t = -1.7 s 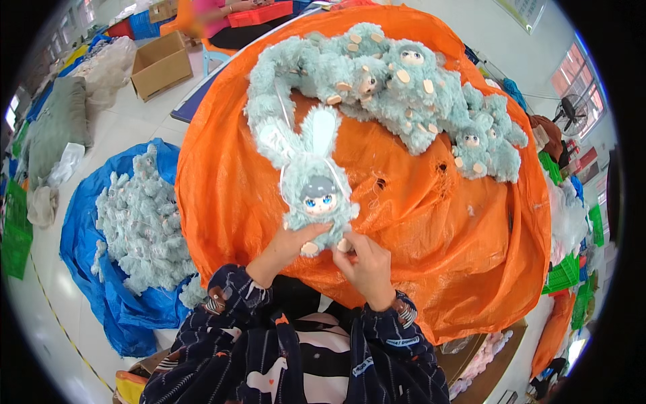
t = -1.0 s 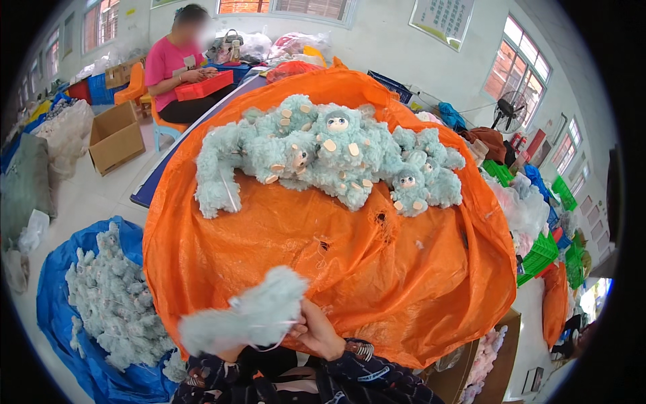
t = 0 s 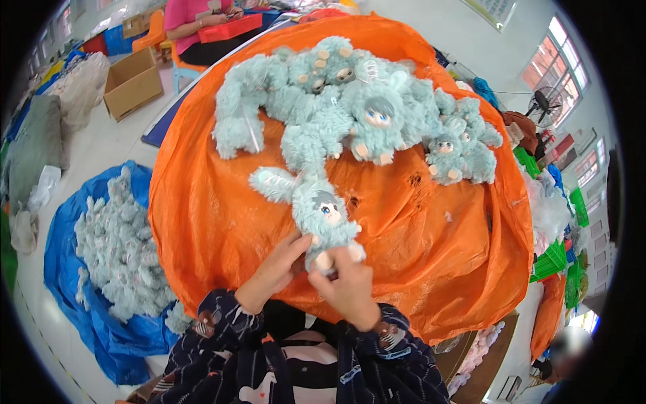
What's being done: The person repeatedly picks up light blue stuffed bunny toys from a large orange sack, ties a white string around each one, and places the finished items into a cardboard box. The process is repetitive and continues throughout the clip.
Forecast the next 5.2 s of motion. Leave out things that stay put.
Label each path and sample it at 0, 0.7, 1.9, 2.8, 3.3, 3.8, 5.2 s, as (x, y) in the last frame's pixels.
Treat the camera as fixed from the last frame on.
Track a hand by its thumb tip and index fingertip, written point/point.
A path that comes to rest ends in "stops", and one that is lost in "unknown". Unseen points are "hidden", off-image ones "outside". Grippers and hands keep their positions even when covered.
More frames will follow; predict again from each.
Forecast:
light blue plush bunny: (319, 214) (310, 259) (322, 279) (326, 298) (328, 303) (330, 301) (291, 205)
left hand: (306, 237)/(321, 231) (309, 297)/(318, 265) (299, 317)/(311, 290) (298, 335)/(318, 309) (311, 332)/(324, 303) (307, 333)/(321, 301) (298, 249)/(298, 229)
right hand: (313, 268)/(326, 258) (349, 240)/(342, 228) (363, 238)/(349, 222) (339, 273)/(334, 247) (335, 280)/(340, 250) (340, 268)/(346, 249) (318, 279)/(325, 260)

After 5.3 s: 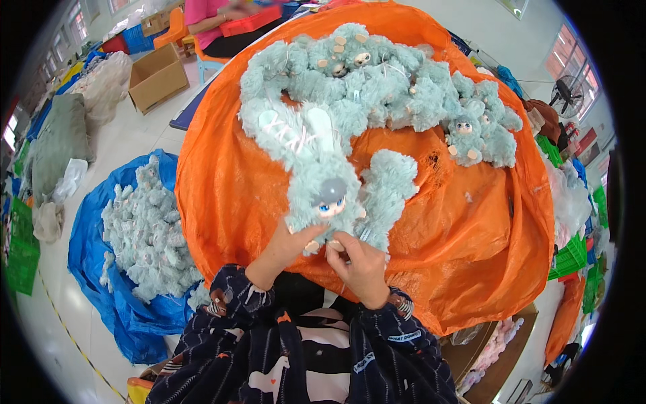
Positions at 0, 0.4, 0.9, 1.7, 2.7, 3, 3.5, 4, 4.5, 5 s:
light blue plush bunny: (320, 184) (318, 191) (307, 191) (391, 186) (424, 197) (373, 213) (367, 220) (368, 218) (376, 217) (398, 200)
left hand: (322, 227)/(323, 206) (318, 234)/(319, 207) (306, 220)/(289, 182) (314, 219)/(298, 166) (348, 223)/(354, 210) (363, 215)/(363, 203) (374, 231)/(377, 214) (357, 219)/(360, 215) (355, 228)/(356, 203) (363, 228)/(361, 203)
right hand: (335, 248)/(341, 237) (344, 237)/(343, 231) (334, 244)/(359, 212) (387, 226)/(373, 228) (420, 239)/(411, 233) (406, 245)/(390, 241) (400, 244)/(386, 240) (405, 243)/(389, 240) (405, 243)/(390, 241) (407, 243)/(398, 242)

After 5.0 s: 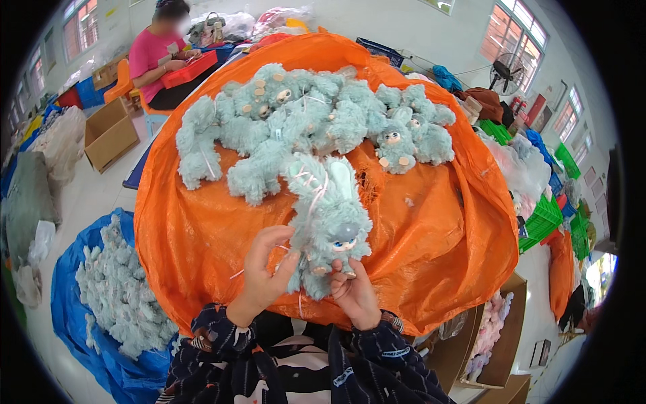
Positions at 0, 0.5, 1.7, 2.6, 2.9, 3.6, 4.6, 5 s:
light blue plush bunny: (333, 222) (323, 237) (469, 250) hidden hidden hidden hidden hidden
light blue plush bunny: (303, 261) (303, 261) (303, 261) (320, 232) (319, 235) (313, 262) (297, 253) (274, 236)
left hand: (295, 256)/(288, 234) (318, 272)/(313, 229) (253, 237)/(258, 233) (297, 258)/(296, 239) (294, 249)/(294, 235) (326, 274)/(316, 226) (297, 292)/(300, 270) (286, 277)/(287, 261)
right hand: (352, 260)/(342, 261) (353, 263)/(339, 259) (451, 269)/(447, 255) (327, 270)/(329, 253) (328, 272)/(322, 264) (344, 293)/(326, 275) (328, 256)/(327, 242) (309, 269)/(304, 263)

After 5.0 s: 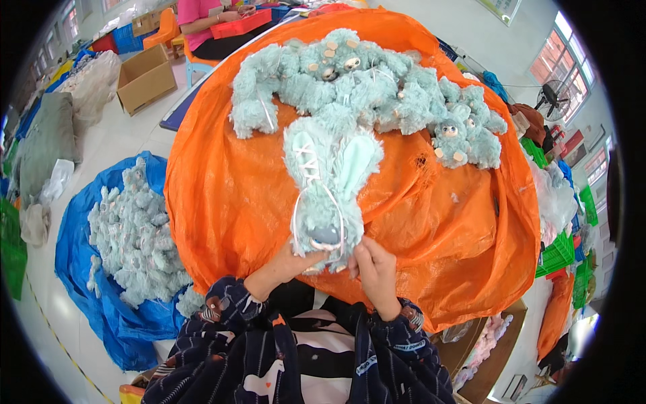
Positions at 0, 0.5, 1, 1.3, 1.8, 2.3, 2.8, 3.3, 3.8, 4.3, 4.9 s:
light blue plush bunny: (325, 207) (310, 194) (316, 214) (330, 239) (276, 225) hidden hidden hidden hidden hidden hidden
light blue plush bunny: (333, 121) (333, 121) (333, 121) (333, 121) (333, 121) (322, 139) (319, 199) (343, 242) (337, 243) (317, 196) (303, 195)
left hand: (326, 252)/(329, 235) (318, 242)/(323, 226) (326, 258)/(325, 230) (321, 281)/(325, 257) (264, 272)/(258, 231) (275, 221)/(262, 186) (300, 238)/(295, 213) (318, 278)/(325, 257) (320, 274)/(324, 253) (314, 235)/(316, 218) (310, 228)/(312, 214)
right hand: (355, 248)/(349, 240) (335, 254)/(338, 242) (373, 233)/(368, 225) (335, 230)/(336, 214) (314, 221)/(311, 203) (328, 159)/(327, 159) (329, 239)/(330, 227) (352, 232)/(346, 217) (353, 224)/(344, 212) (345, 239)/(347, 229) (331, 258)/(336, 243)

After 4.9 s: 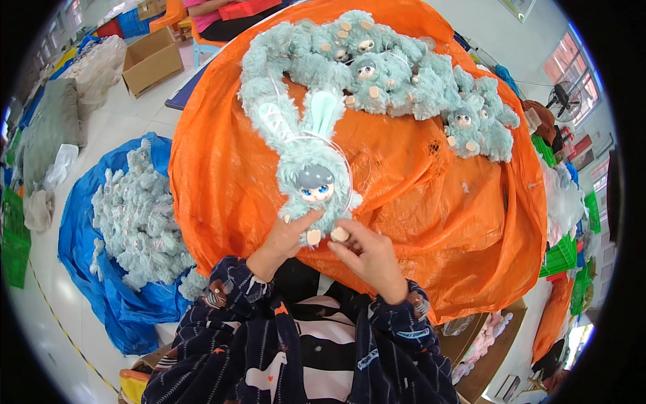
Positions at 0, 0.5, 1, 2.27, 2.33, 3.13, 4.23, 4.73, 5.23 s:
light blue plush bunny: (260, 89) (260, 89) (260, 89) (273, 92) (280, 97) (357, 154) (360, 149) (354, 146) (359, 152)
small dark thread snips: hidden hidden hidden hidden hidden hidden (507, 194) (379, 205) (378, 202)
left hand: (319, 212)/(321, 197) (324, 217)/(324, 201) (283, 183)/(291, 167) (280, 118)/(263, 95) (289, 125)/(274, 100) (345, 206)/(347, 166) (355, 188)/(354, 158) (347, 184)/(349, 156) (351, 190)/(353, 162)
right hand: (340, 243)/(345, 228) (365, 214)/(354, 206) (326, 246)/(347, 213) (320, 229)/(313, 225) (322, 228)/(316, 222) (378, 214)/(379, 211) (507, 199)/(503, 193) (382, 218)/(387, 201) (384, 212)/(387, 197)

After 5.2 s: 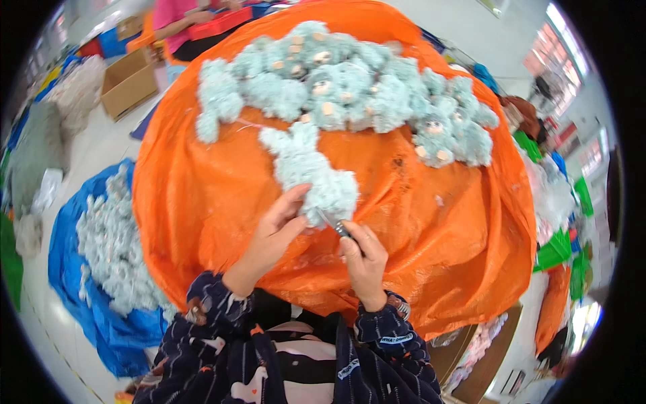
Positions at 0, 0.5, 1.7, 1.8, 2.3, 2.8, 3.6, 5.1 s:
light blue plush bunny: (313, 176) (307, 173) (317, 213) (293, 224) (264, 229) (313, 248) (271, 227) hidden
light blue plush bunny: (217, 96) (217, 96) (217, 96) (217, 96) (217, 96) (217, 96) (217, 96) (299, 263)
small dark thread snips: (339, 228) (436, 187) (431, 181) stops
left hand: (306, 219)/(308, 187) (303, 218)/(296, 186) (287, 250)/(294, 213) (280, 254)/(287, 229) (278, 269)/(280, 249) (302, 289)/(309, 259) (248, 268)/(246, 231) (289, 253)/(292, 222)
right hand: (344, 240)/(347, 223) (434, 193)/(443, 188) (337, 267)/(330, 229) (327, 278)/(315, 238) (305, 284)/(318, 234) (329, 248)/(331, 229) (332, 246)/(336, 217) (318, 260)/(315, 247)

